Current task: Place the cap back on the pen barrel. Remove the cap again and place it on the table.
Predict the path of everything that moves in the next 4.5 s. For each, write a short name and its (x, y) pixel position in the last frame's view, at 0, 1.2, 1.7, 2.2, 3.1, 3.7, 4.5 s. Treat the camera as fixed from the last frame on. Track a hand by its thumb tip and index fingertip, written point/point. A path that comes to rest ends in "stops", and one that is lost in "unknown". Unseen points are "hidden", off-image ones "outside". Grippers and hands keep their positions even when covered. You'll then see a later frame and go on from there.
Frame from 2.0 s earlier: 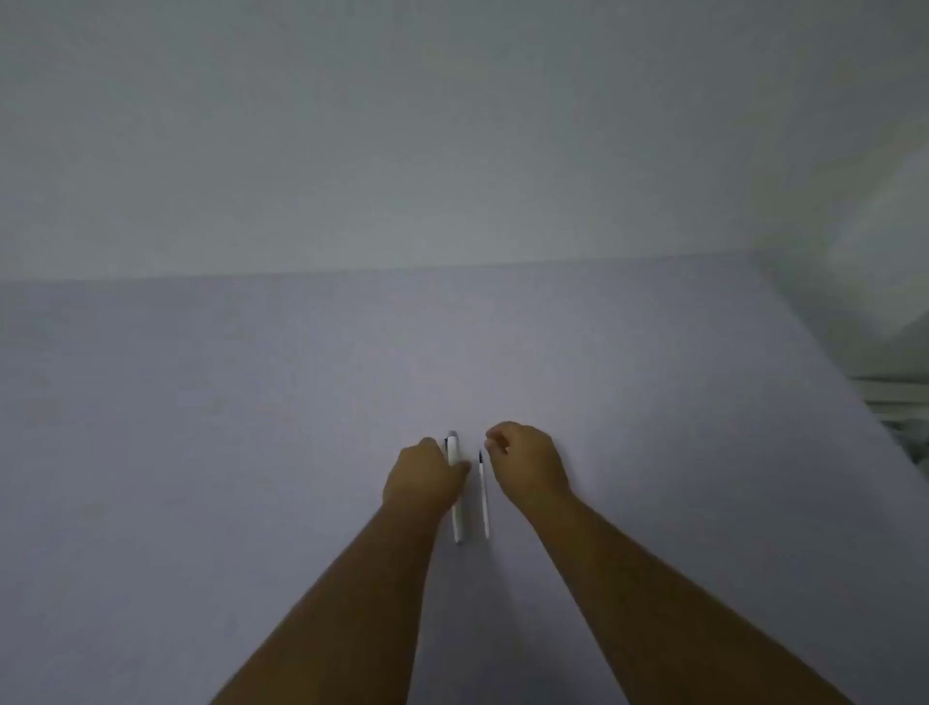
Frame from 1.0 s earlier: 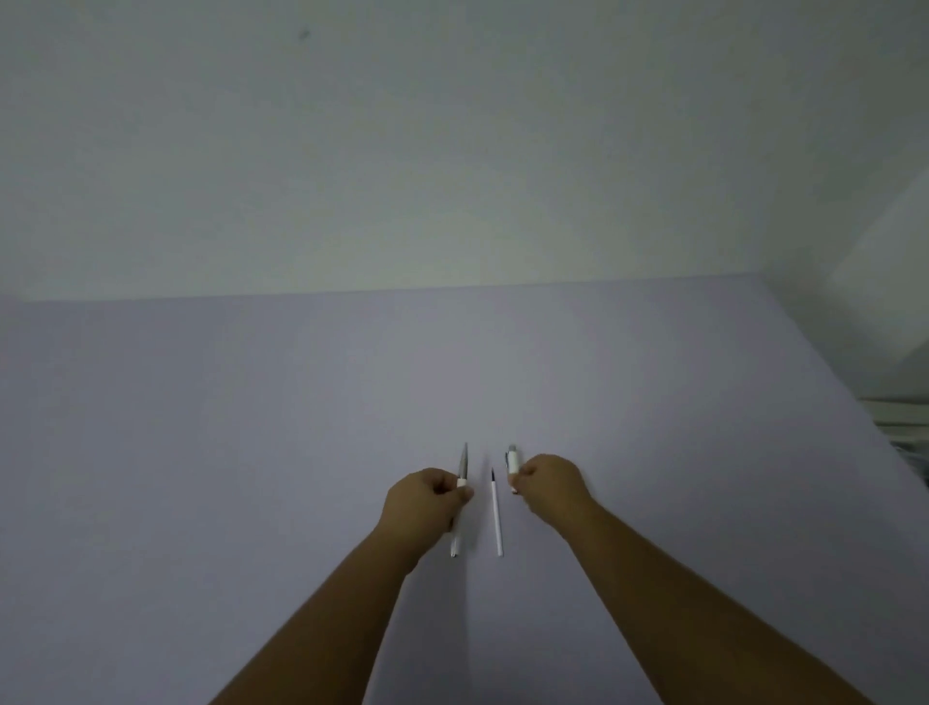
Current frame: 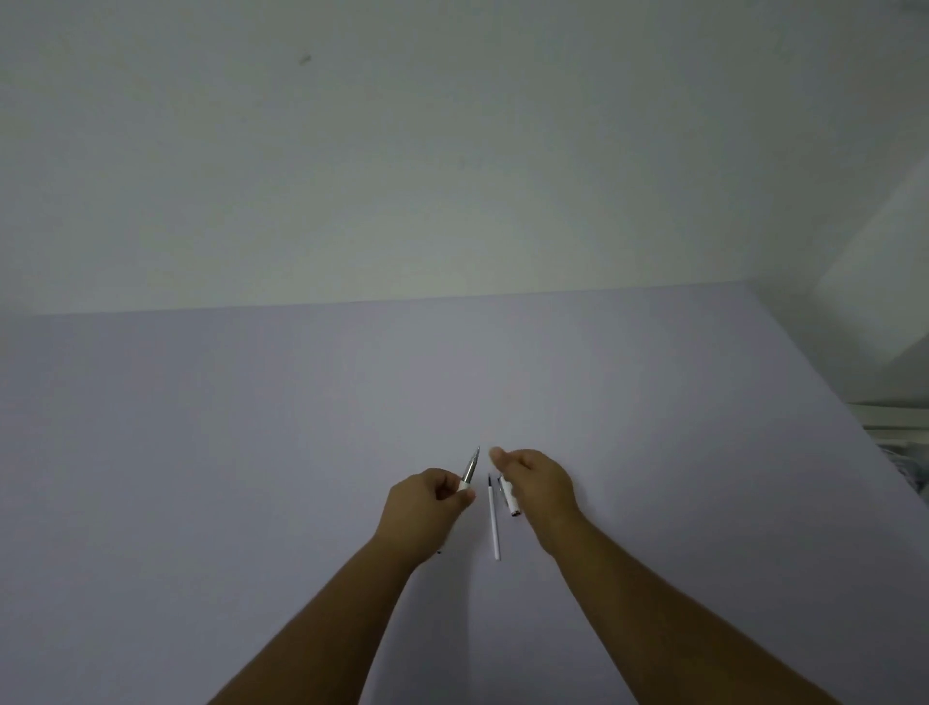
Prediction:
white pen barrel: (460, 488) (463, 470) (460, 466) (462, 467) (459, 464) (452, 456) (470, 521)
silver pen tip section: (472, 465) (477, 469) (473, 468) (489, 461) (474, 462) (486, 429) (525, 488)
left hand: (468, 483)/(463, 489) (464, 458)/(455, 478) (458, 454)/(451, 467) (463, 456)/(458, 470) (461, 457)/(452, 474) (457, 451)/(465, 449) (473, 475)/(479, 478)
right hand: (491, 449)/(498, 477) (474, 455)/(481, 462) (463, 455)/(473, 458) (472, 470)/(473, 455) (469, 443)/(478, 448) (487, 428)/(484, 409) (528, 491)/(525, 483)

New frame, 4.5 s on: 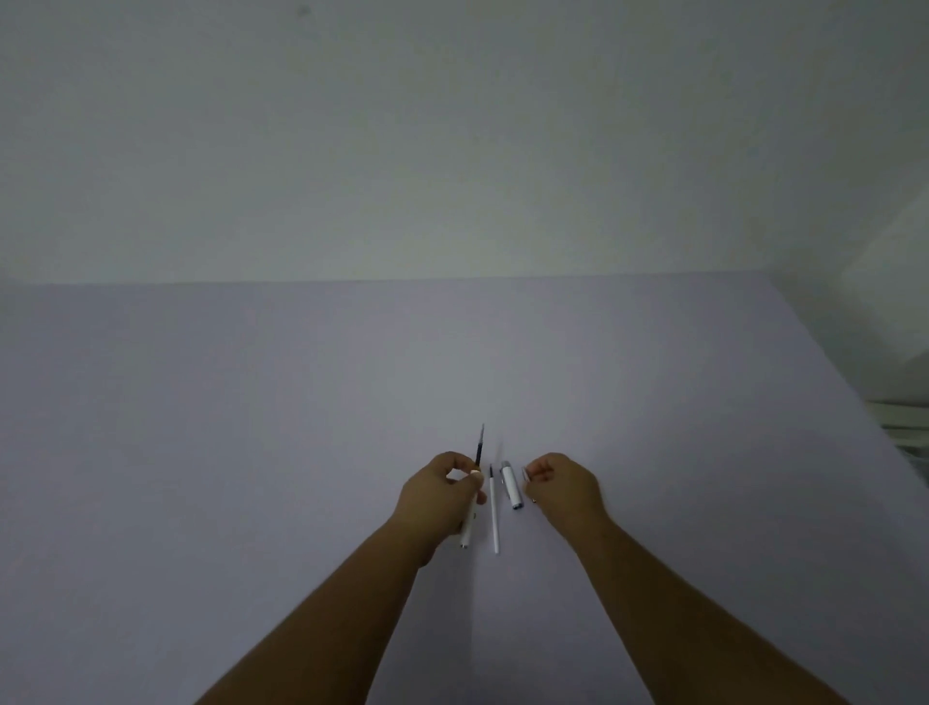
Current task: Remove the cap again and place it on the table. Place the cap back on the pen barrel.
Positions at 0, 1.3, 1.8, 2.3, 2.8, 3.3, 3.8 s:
white pen barrel: (470, 516) (464, 520) (456, 522) (454, 522) (436, 492) (429, 498) (446, 494)
white pen refill: (493, 510) (493, 510) (493, 510) (493, 510) (492, 480) (486, 496) (486, 455)
clear refill with dark ink: (479, 449) (549, 508) (546, 510) stops
left hand: (475, 468)/(481, 471) (471, 481)/(472, 475) (466, 491)/(464, 485) (464, 488)/(463, 482) (446, 488)/(441, 482) (438, 498)/(431, 490) (453, 493)/(450, 488)
right hand: (531, 485)/(528, 476) (533, 476)/(546, 491) (532, 476)/(543, 488) (537, 477)/(548, 486) (490, 503)/(493, 491) (496, 510)/(500, 510) (481, 462)/(471, 473)

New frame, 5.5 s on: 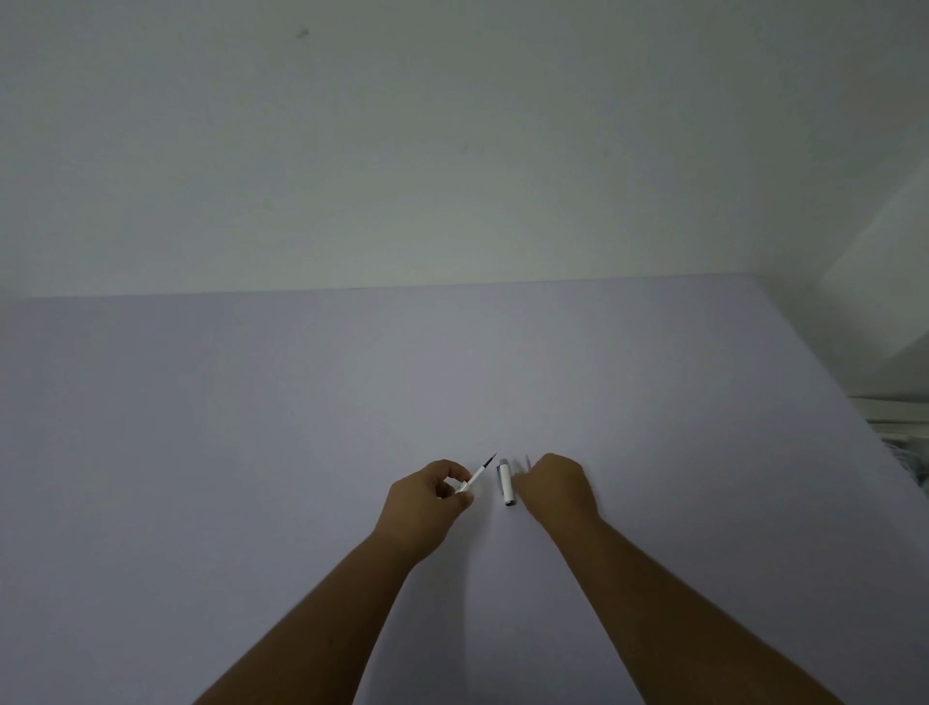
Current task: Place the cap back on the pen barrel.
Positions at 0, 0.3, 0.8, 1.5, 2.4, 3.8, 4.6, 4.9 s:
white pen barrel: (460, 488) (461, 480) (465, 472) (471, 458) (473, 436) (478, 444) stops
silver pen tip section: (514, 457) (510, 421) (510, 428) (489, 452) (488, 433) (494, 443) hidden hidden
left hand: (470, 488)/(471, 482) (468, 480)/(472, 475) (474, 471)/(475, 464) (478, 462)/(474, 457) (478, 439)/(474, 431) (485, 447)/(483, 438) stops
right hand: (519, 473)/(530, 488) (507, 425)/(503, 424) (504, 436)/(499, 437) (490, 447)/(498, 451) (490, 424)/(497, 437) (494, 439)/(499, 450) (491, 434)/(497, 438) (490, 435)/(496, 438)

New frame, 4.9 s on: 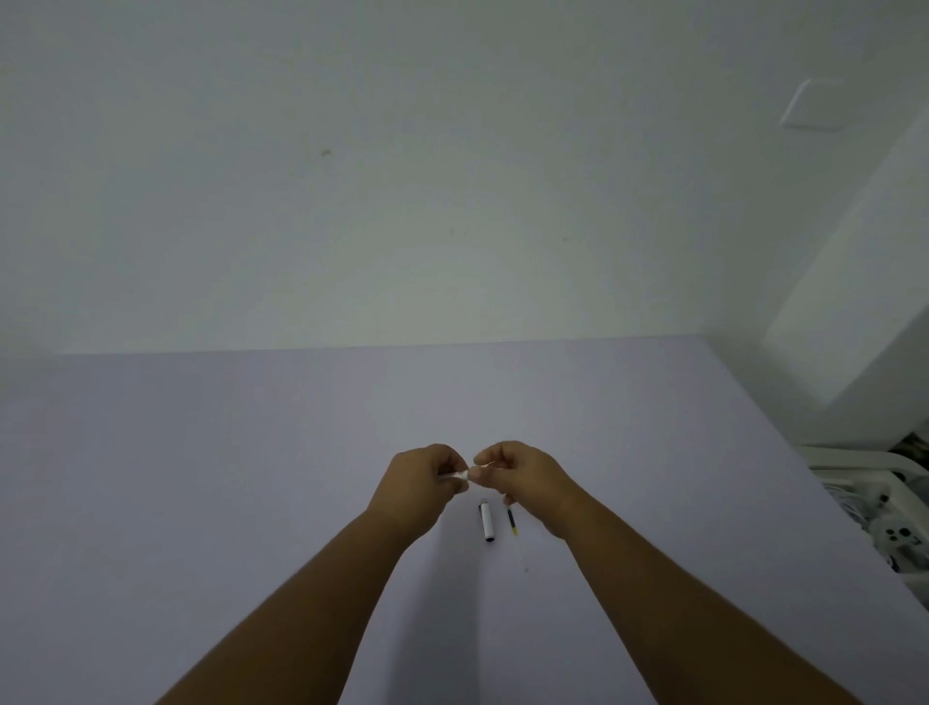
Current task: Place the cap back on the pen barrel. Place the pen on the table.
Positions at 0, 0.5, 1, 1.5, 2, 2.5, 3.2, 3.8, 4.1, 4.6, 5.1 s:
white pen barrel: (460, 475) (463, 472) (460, 477) (438, 510) (444, 510) (451, 514) (461, 527) (476, 560) stops
white pen cap: (486, 522) (486, 522) (486, 522) (480, 505) (483, 426) (471, 448) (472, 462) (473, 500) stops
silver pen tip section: hidden (479, 472) (474, 469) (456, 460) (461, 460) hidden hidden hidden hidden hidden hidden
clear refill with dark ink: (515, 531) (515, 531) (515, 531) (515, 531) (515, 531) (515, 531) (515, 531) (501, 518) (490, 520) stops
left hand: (463, 475)/(462, 469) (468, 470)/(466, 466) (457, 482)/(460, 483) (453, 491)/(454, 490) (459, 494)/(457, 493) (467, 493)/(464, 492) (473, 504)/(470, 505) (480, 533)/(471, 531) stops
right hand: (469, 466)/(474, 470) (477, 466)/(482, 476) (479, 453)/(479, 463) (484, 505)/(489, 500) (486, 424)/(480, 430) (465, 447)/(464, 451) (489, 452)/(487, 461) (511, 535)/(507, 531) (500, 539)/(497, 535) (496, 538)/(495, 537) (492, 536)/(494, 537)

